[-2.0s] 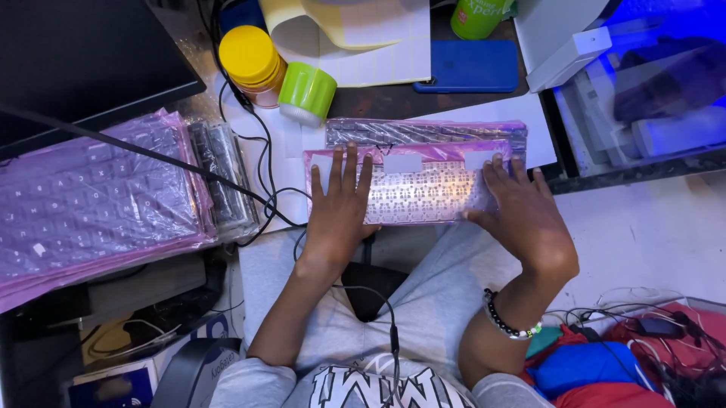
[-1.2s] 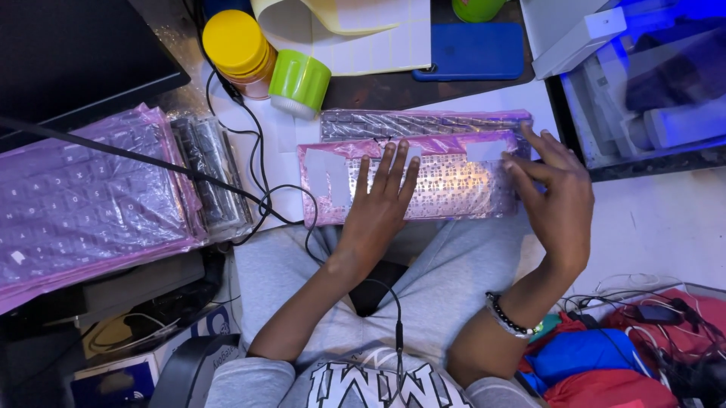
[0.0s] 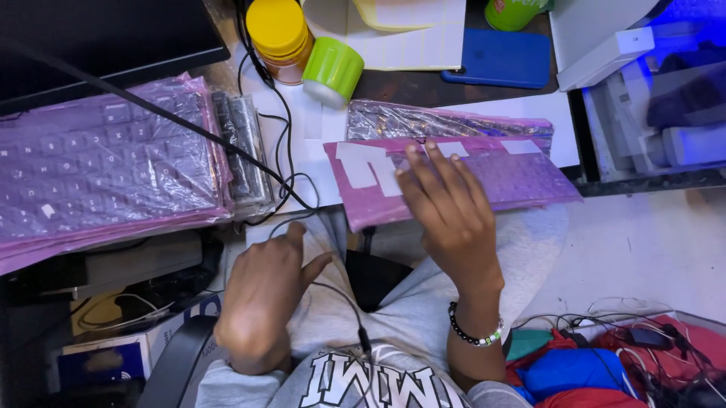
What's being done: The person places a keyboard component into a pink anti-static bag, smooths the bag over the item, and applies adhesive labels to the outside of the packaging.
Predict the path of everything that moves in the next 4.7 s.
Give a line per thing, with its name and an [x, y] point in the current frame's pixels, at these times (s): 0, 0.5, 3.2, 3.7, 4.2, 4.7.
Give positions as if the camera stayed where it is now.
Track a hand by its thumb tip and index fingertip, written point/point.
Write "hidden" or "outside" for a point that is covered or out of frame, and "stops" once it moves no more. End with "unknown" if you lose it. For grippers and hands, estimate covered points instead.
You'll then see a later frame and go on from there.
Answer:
keyboard in pink bag with white labels: [451, 178] [625, 195] hidden [507, 160] [460, 147] [455, 145]
dark keyboard in shiny pink wrap: [448, 125] [448, 125] [441, 148] [346, 135] hidden hidden
left hand: [330, 256]/[298, 248] [377, 203]/[379, 154] [408, 183]/[413, 181] [367, 188]/[366, 166] [365, 177]/[356, 162] [359, 183]/[347, 156]
right hand: [445, 194]/[400, 171] [645, 283]/[716, 321] unknown

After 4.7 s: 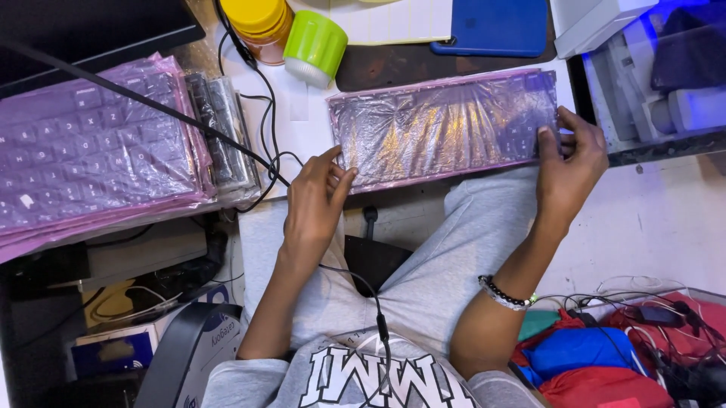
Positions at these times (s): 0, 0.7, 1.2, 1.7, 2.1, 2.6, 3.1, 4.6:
keyboard in pink bag with white labels: [446, 130] [438, 137] [431, 179] stops
silver-backed keyboard in loose pink bag: [74, 150] [74, 150] [63, 162] outside [55, 152] [474, 92] [479, 136] [467, 132]
left hand: [352, 173]/[339, 146] [372, 198]/[347, 159] [184, 201]/[123, 170] outside outside [410, 125]/[353, 82] [382, 170]/[383, 119] [375, 75]/[380, 58]
right hand: [548, 129]/[561, 107] [541, 110]/[549, 94] [471, 106]/[463, 94] [435, 103]/[423, 93] [455, 163]/[377, 86] [594, 112]/[572, 68] [585, 125]/[594, 90] [582, 96]/[581, 73]

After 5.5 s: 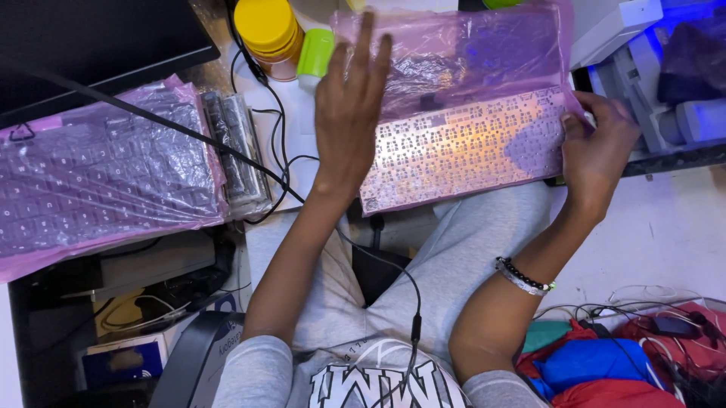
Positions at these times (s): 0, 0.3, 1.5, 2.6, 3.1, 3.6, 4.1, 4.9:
left hand: [341, 97]/[387, 44] [481, 226]/[530, 143] [539, 86]/[561, 86] unknown
right hand: [571, 121]/[573, 93] [575, 121]/[573, 94] [565, 158]/[557, 136] [566, 170]/[547, 158] [565, 174]/[547, 158] [554, 173]/[553, 157] [551, 173]/[550, 159] [566, 180]/[553, 162]

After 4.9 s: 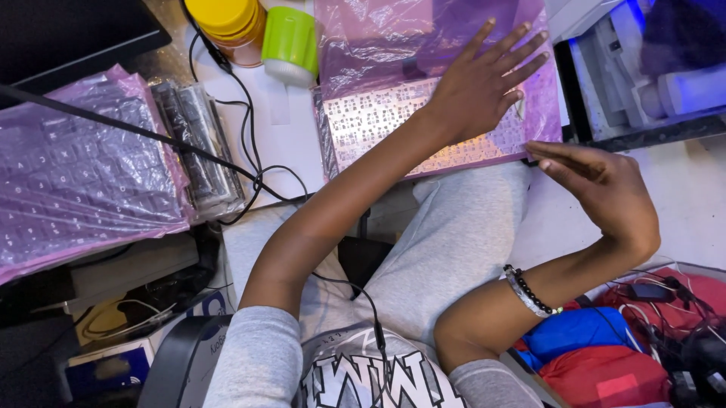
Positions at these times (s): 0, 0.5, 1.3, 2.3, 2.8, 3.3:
left hand: [528, 96]/[549, 55] [516, 90]/[521, 100] [521, 89]/[526, 93] [446, 192]/[450, 205] [475, 180]/[528, 95] [479, 178]/[526, 89]
right hand: [543, 163]/[530, 145] [530, 136]/[543, 118] [529, 132]/[534, 123] [524, 139]/[531, 116] [562, 142]/[561, 119] [542, 149]/[556, 138]

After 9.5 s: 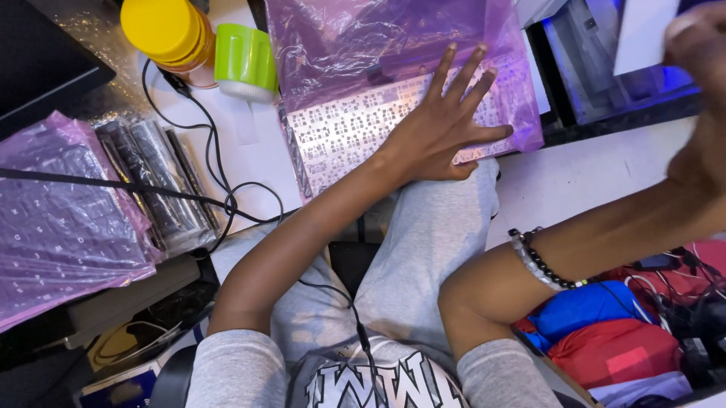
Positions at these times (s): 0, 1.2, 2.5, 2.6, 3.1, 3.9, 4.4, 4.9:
silver-backed keyboard in loose pink bag: [403, 127] [408, 124] [407, 126] [405, 124] [407, 124] [409, 126] [411, 125] [427, 131]
white adhesive label: [643, 34] [501, 99] [496, 106] [495, 105] [497, 103] [501, 101] [511, 108] [511, 108]
left hand: [481, 175]/[522, 127] [473, 180]/[524, 134] [475, 185]/[527, 131] [475, 187]/[528, 131] [474, 184]/[527, 132] [476, 183]/[529, 132] [471, 179]/[519, 117] [385, 120]/[382, 84]
right hand: [653, 48]/[650, 43] [522, 97]/[559, 65] [492, 86]/[530, 65] [492, 84]/[529, 63] [490, 106]/[527, 67] [501, 112]/[527, 60] [512, 145]/[536, 56] [503, 93]/[509, 82]

